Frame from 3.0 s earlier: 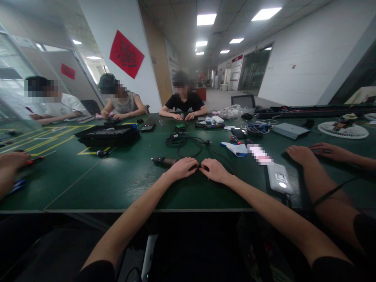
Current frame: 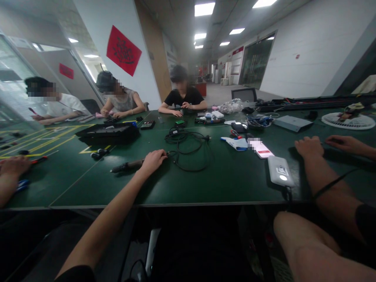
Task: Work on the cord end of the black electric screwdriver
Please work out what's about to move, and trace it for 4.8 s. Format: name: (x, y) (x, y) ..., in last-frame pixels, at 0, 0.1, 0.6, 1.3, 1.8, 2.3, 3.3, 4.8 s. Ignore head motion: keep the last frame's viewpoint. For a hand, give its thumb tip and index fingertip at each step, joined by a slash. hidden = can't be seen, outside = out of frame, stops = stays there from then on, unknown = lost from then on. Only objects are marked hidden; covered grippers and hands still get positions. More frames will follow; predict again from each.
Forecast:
black corded electric screwdriver: (137, 164) (123, 168) (93, 176) (108, 169) (153, 164) (176, 163) (169, 162) (170, 163)
left hand: (166, 156)/(166, 156) (152, 155)/(151, 155) (124, 156)/(121, 157) (139, 158)/(137, 159) (181, 162)/(180, 162) (206, 168)/(205, 166) (196, 163)/(197, 159) (198, 166)/(203, 161)
right hand: (268, 159)/(267, 154) (275, 151)/(276, 150) (296, 143)/(296, 148) (279, 143)/(285, 147) (280, 142)/(284, 148) unknown

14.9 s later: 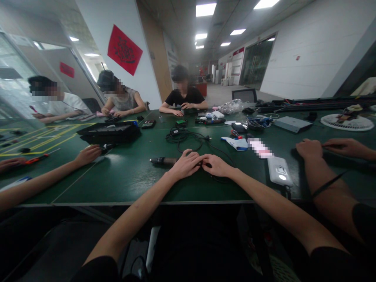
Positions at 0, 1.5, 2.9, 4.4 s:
left hand: (198, 165)/(206, 156) (199, 165)/(201, 163) stops

